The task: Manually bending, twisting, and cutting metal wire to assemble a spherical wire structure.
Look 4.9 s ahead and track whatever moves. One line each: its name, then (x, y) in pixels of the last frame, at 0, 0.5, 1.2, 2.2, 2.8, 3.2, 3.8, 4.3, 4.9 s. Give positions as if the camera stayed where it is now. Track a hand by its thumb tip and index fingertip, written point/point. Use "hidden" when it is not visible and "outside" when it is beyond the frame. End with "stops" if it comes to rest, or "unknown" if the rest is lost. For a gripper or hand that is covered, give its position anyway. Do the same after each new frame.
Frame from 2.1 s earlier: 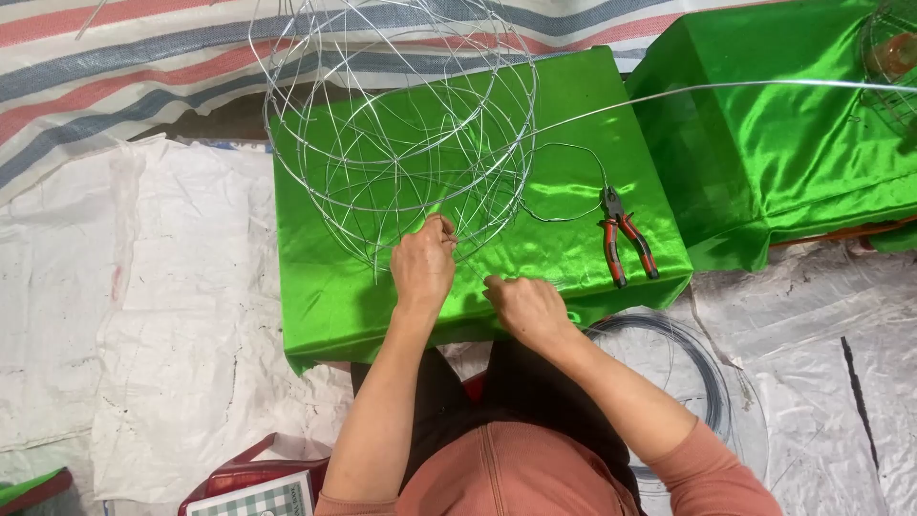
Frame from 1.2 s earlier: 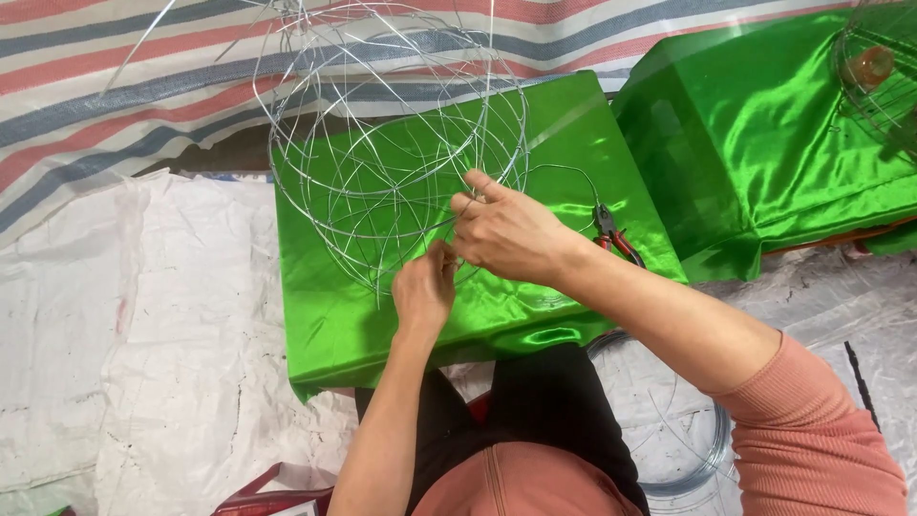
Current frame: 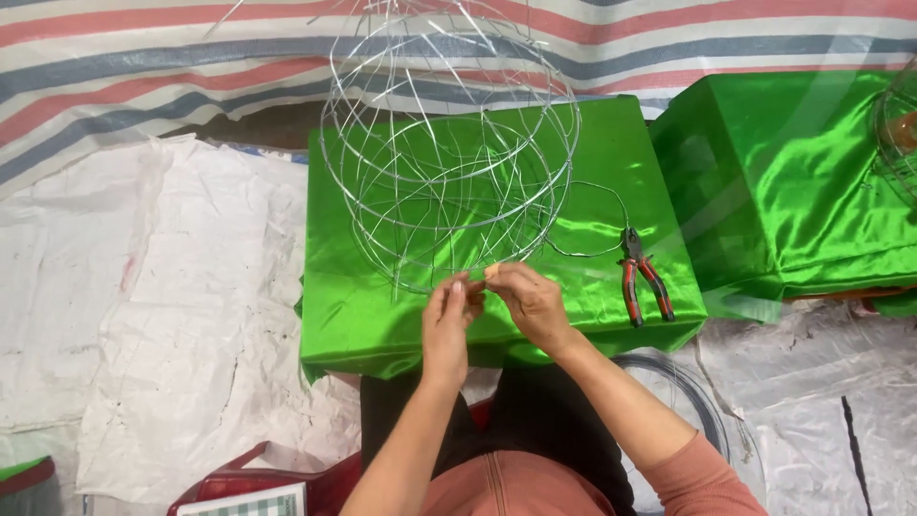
spherical wire frame: (450, 143) (450, 143) (453, 150) (461, 146) (451, 143) (455, 148) (445, 149) (447, 157) (440, 170)
long silver wire strand: (484, 284) (521, 342) (515, 342) (500, 351) (481, 355) (482, 350) (482, 359) (485, 365) (509, 397)
left hand: (458, 286)/(468, 274) (471, 254)/(497, 256) (500, 262)/(505, 265) (486, 265)/(503, 271) (483, 268)/(495, 297) (478, 273)/(497, 281) (485, 278)/(497, 274) (480, 285)/(502, 283) (481, 290)/(489, 275)
right hand: (488, 281)/(484, 283) (484, 301)/(479, 302) (494, 314)/(480, 309) (489, 268)/(487, 278) (489, 233)/(471, 229) (494, 217)/(480, 210) (515, 218)/(498, 210) (484, 169)/(468, 161) (617, 284)/(639, 276)

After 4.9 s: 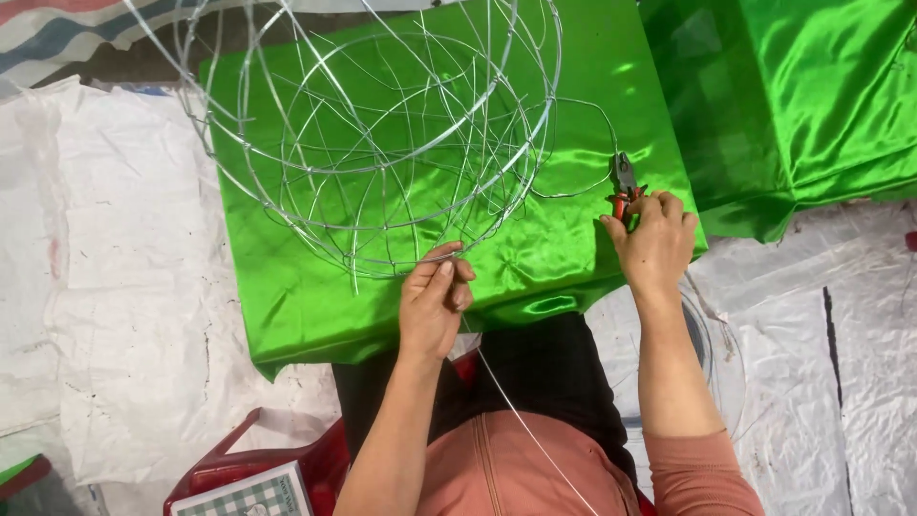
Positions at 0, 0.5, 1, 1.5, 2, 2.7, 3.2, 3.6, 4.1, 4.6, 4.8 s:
red and black pliers: (626, 195) (653, 207) (487, 339) (466, 306) (458, 309) (448, 301) (444, 296) (447, 297) (455, 301) (523, 248) (492, 228)
long silver wire strand: (496, 384) (491, 383) (533, 422) (526, 405) (537, 416) hidden hidden hidden hidden (475, 374) (472, 374)
left hand: (450, 263)/(458, 243) (439, 271)/(444, 248) (440, 272)/(448, 259) (444, 271)/(452, 255) (443, 270)/(452, 256) (443, 270)/(454, 256) (444, 272)/(453, 258) (446, 274)/(451, 258) (438, 268)/(446, 254) (433, 261)/(443, 245) (438, 262)/(449, 244)
right hand: (609, 223)/(634, 213) (647, 216)/(656, 232) (524, 400)/(461, 358) (507, 372)/(460, 336) (493, 378)/(445, 340) (499, 368)/(451, 318) (494, 351)/(448, 318) (487, 346)/(460, 332) (496, 371)/(468, 344) (544, 283)/(549, 266) (508, 278)/(502, 252)

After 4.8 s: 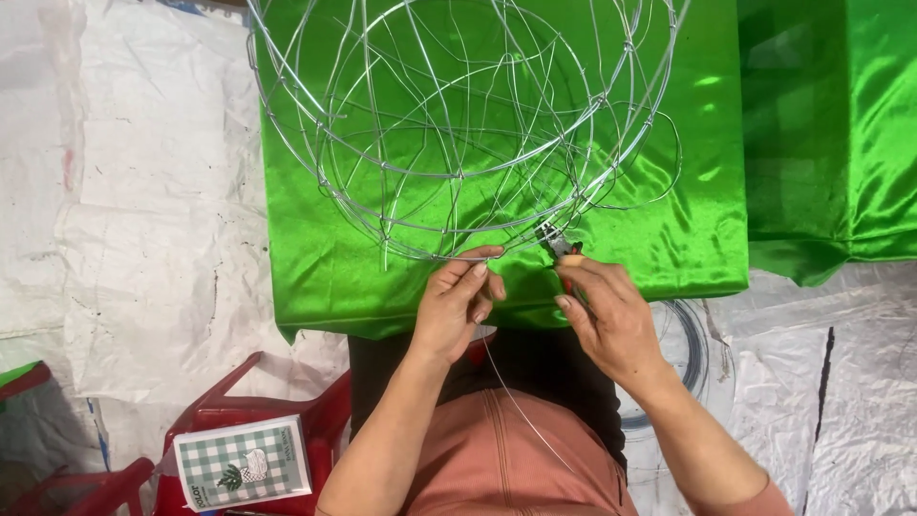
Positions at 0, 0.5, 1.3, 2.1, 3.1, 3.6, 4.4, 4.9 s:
spherical wire frame: (463, 103) (463, 93) (461, 90) (453, 97) (458, 89) (465, 82) (461, 83) (454, 89)
red and black pliers: (565, 255) (582, 278) (582, 278) (572, 259) (603, 282) (603, 282) (603, 282) (570, 260)
long silver wire strand: (503, 384) (489, 384) (509, 382) (506, 380) (517, 383) (501, 381) (523, 370) (511, 374)
left hand: (485, 265)/(498, 248) (485, 259)/(502, 253) (491, 253)/(503, 257) (477, 258)/(489, 234) (467, 274)/(464, 252) (483, 236)/(499, 230) (492, 249)/(503, 249) (484, 254)/(499, 235)
right hand: (557, 296)/(555, 269) (554, 256)/(516, 241) (528, 191)/(486, 213) (569, 283)/(582, 272) (492, 236)/(489, 217) (510, 242)/(497, 227) (504, 232)/(485, 210) (571, 291)/(585, 279)

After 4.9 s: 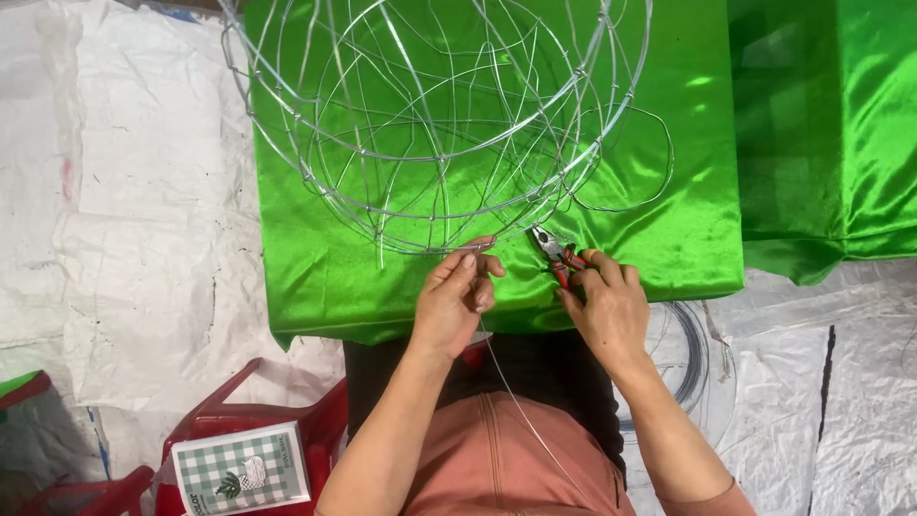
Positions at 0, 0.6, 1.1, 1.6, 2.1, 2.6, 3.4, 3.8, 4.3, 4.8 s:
red and black pliers: (563, 262) (559, 310) (520, 313) (499, 305) (494, 306) (491, 310) (495, 309) (494, 308) (488, 312) (496, 308)
long silver wire strand: (503, 378) (500, 378) (518, 411) (521, 413) (527, 417) hidden hidden hidden (515, 433) (514, 433)
left hand: (475, 258)/(490, 239) (475, 258)/(490, 239) (476, 256)/(490, 239) (477, 260)/(487, 241) (475, 264)/(487, 244) (477, 268)/(485, 249) (476, 267)/(487, 251) (476, 267)/(486, 253) (471, 268)/(480, 253) (469, 262)/(477, 252)
right hand: (564, 293)/(578, 281) (575, 366)/(586, 353) (552, 377)/(534, 354) (537, 375)/(479, 329) (536, 373)/(477, 329) (517, 361)/(484, 338) (532, 353)/(495, 321) (520, 347)/(498, 332) (524, 355)/(488, 325) (527, 361)/(499, 323)

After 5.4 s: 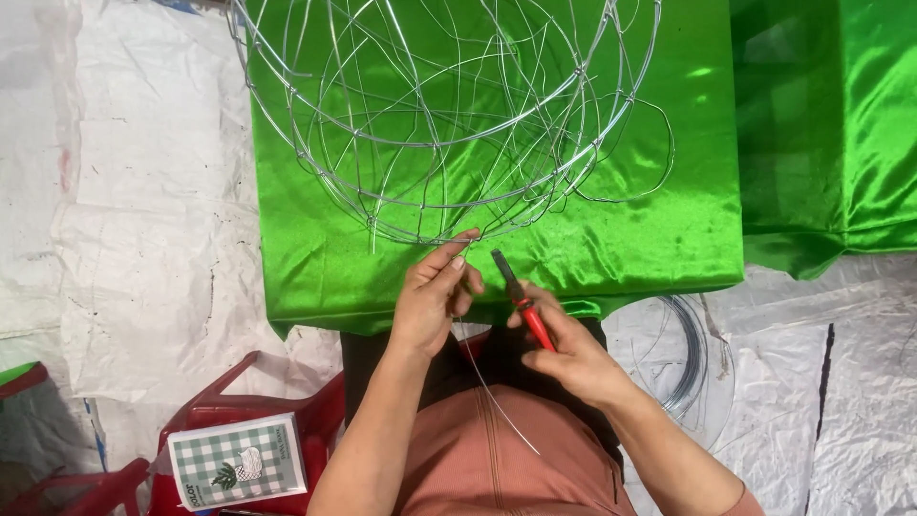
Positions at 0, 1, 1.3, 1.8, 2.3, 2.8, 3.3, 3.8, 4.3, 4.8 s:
spherical wire frame: (447, 86) (456, 106) (459, 111) (465, 108) (460, 110) (459, 108) (447, 111) (448, 107) (455, 132) (446, 133)
red and black pliers: (523, 302) (481, 301) (482, 297) (475, 300) (475, 300) (474, 302) (566, 298) (526, 255) (513, 244) (512, 241)
long silver wire strand: (483, 381) (510, 423) (510, 417) (510, 426) (487, 421) (466, 417) (445, 413) (429, 428) (416, 433) (396, 436)
left hand: (463, 259)/(474, 231) (465, 254)/(476, 239) (464, 255)/(477, 239) (462, 258)/(474, 241) (464, 259)/(474, 242) (465, 257)/(475, 241) (434, 257)/(449, 251) (435, 248)/(445, 250) (436, 247)/(435, 276) (413, 248)/(423, 265)
right hand: (524, 363)/(512, 325) (518, 367)/(479, 323) (517, 355)/(472, 314) (511, 342)/(473, 315) (501, 336)/(478, 328) (493, 338)/(484, 328) (578, 339)/(566, 305) (559, 272)/(539, 245) (540, 239)/(535, 232) (536, 238)/(529, 220)

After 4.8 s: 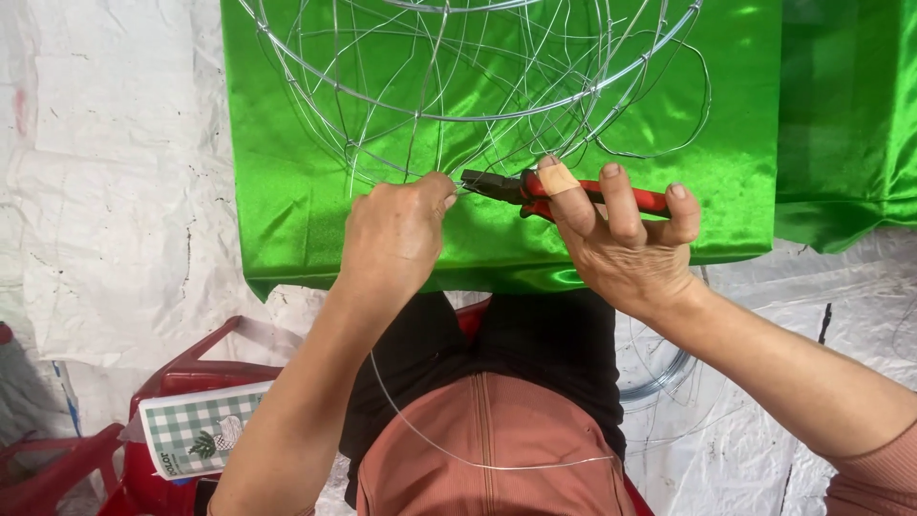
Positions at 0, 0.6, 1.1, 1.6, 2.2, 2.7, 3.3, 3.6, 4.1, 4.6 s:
spherical wire frame: (466, 57) (465, 48) (472, 42) (488, 50) (495, 53) (495, 55) (486, 55) (484, 60) (490, 56) (481, 59)
red and black pliers: (540, 192) (558, 262) (515, 250) (508, 243) (504, 243) (498, 243) (515, 247) (513, 250) (497, 241) (510, 247)
long silver wire strand: (398, 413) (366, 448) (369, 444) (360, 441) (368, 455) (367, 459) stops
left hand: (420, 199)/(432, 220) (436, 188)/(437, 204) (448, 189)/(447, 209) (447, 186)/(456, 198) (451, 195)/(464, 204) (449, 197)/(463, 203) (448, 192)/(460, 199) (442, 190)/(460, 195) (443, 190)/(456, 199) (436, 188)/(449, 201)
right hand: (570, 188)/(563, 166) (585, 310)/(573, 271) (521, 323)/(493, 269) (517, 311)/(495, 265) (495, 318)/(485, 277) (490, 323)/(477, 259) (506, 317)/(500, 251) (499, 322)/(492, 255) (496, 315)/(476, 244) (497, 307)/(494, 254)

